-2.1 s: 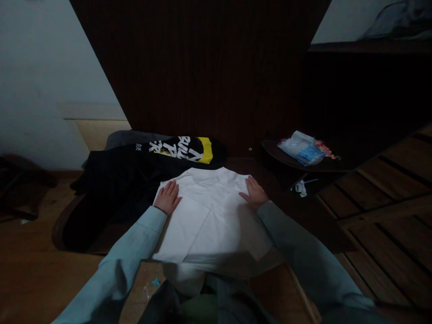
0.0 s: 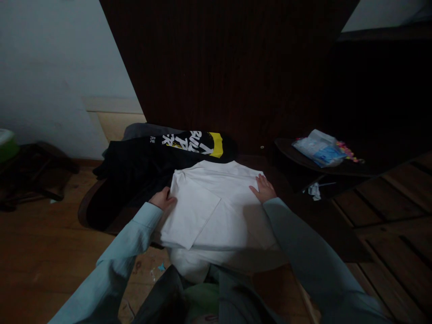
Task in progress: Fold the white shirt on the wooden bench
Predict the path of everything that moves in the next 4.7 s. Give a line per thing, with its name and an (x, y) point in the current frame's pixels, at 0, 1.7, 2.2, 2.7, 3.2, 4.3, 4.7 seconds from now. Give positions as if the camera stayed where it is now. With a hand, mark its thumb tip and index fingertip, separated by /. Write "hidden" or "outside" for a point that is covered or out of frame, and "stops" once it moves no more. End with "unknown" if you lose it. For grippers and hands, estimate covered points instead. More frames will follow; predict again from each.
white shirt: (219, 214) (233, 218) (234, 215) (231, 215) stops
left hand: (174, 198)/(170, 194) (209, 240)/(211, 236) (216, 249)/(216, 242) (220, 246)/(217, 243) (224, 250)/(217, 246) (208, 207)/(206, 192) (210, 194)/(211, 183)

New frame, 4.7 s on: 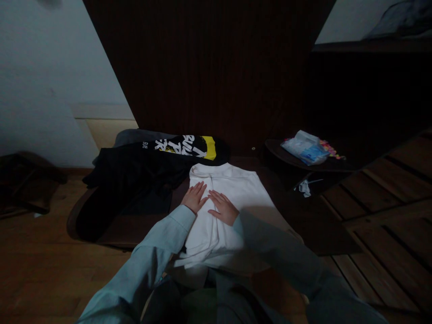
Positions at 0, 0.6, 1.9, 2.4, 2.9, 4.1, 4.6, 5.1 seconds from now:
left hand: (206, 197)/(206, 186) (205, 197)/(205, 185) (198, 235)/(204, 222) (219, 207)/(221, 194) (222, 195)/(224, 183) (216, 193)/(225, 186) (216, 193)/(224, 186) (219, 190)/(224, 186)
right hand: (210, 211)/(208, 198) (218, 246)/(219, 247) (219, 246)/(217, 251) (259, 201)/(257, 197) (260, 193)/(267, 193) (225, 203)/(229, 201) (259, 244)/(259, 237) unknown

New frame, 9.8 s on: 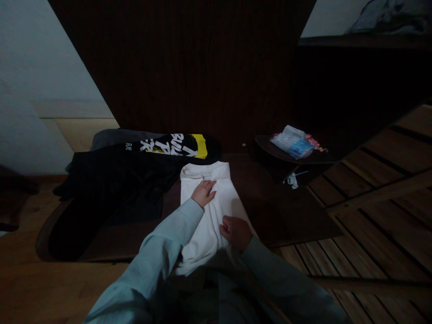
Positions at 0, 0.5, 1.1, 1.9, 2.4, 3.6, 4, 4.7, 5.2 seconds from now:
left hand: (214, 192)/(216, 182) (214, 192)/(215, 179) (210, 190)/(217, 179) (210, 199)/(222, 183) (211, 197)/(219, 187) (201, 186)/(201, 171) (210, 190)/(215, 179) (212, 201)/(215, 196) (205, 213)/(205, 202)
right hand: (222, 226)/(225, 229) (224, 225)/(225, 229) (234, 213)/(232, 215) (216, 193)/(219, 193) (231, 190)/(232, 188) (229, 191)/(229, 190) (220, 212)/(217, 200) (228, 224)/(230, 226) (239, 218)/(242, 220)

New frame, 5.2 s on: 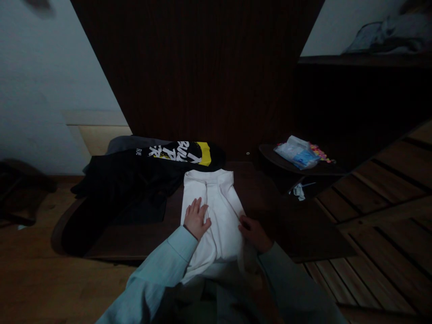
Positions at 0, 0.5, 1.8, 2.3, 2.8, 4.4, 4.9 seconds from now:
white shirt: (214, 227) (223, 229) (208, 227) (201, 232) (217, 176) (169, 171) (162, 178)
black shirt with white and yellow print: (146, 170) (146, 170) (146, 170) (146, 170) (146, 170) (181, 149) (182, 153)
left hand: (206, 220)/(207, 208) (179, 206)/(185, 199) (187, 215)/(190, 209) (195, 231)/(174, 210) (249, 269)/(255, 249) (161, 175)/(156, 168) unknown
right hand: (239, 227)/(243, 229) (277, 216)/(282, 217) (207, 192)/(210, 188) (206, 172)/(211, 175) (236, 88)/(219, 94) (199, 180)/(196, 172) (202, 176)/(207, 161)

